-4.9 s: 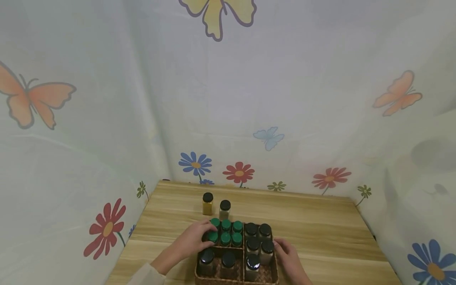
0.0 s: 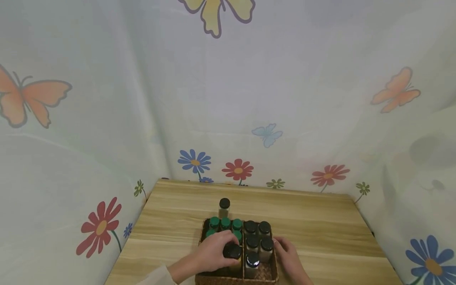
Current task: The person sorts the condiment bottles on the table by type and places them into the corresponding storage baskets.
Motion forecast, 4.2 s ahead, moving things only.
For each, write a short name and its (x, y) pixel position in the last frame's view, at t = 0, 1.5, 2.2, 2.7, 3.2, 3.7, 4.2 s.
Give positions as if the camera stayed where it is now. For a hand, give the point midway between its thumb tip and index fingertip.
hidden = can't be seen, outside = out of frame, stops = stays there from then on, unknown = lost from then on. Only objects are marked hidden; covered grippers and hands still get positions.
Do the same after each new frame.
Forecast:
black-capped jar of beige spice: (224, 207) (225, 207) (225, 208) (230, 201) (256, 223) (270, 258) (267, 267)
left hand: (236, 251) (226, 198) (224, 203) (230, 196) (257, 215) (270, 251) (267, 263)

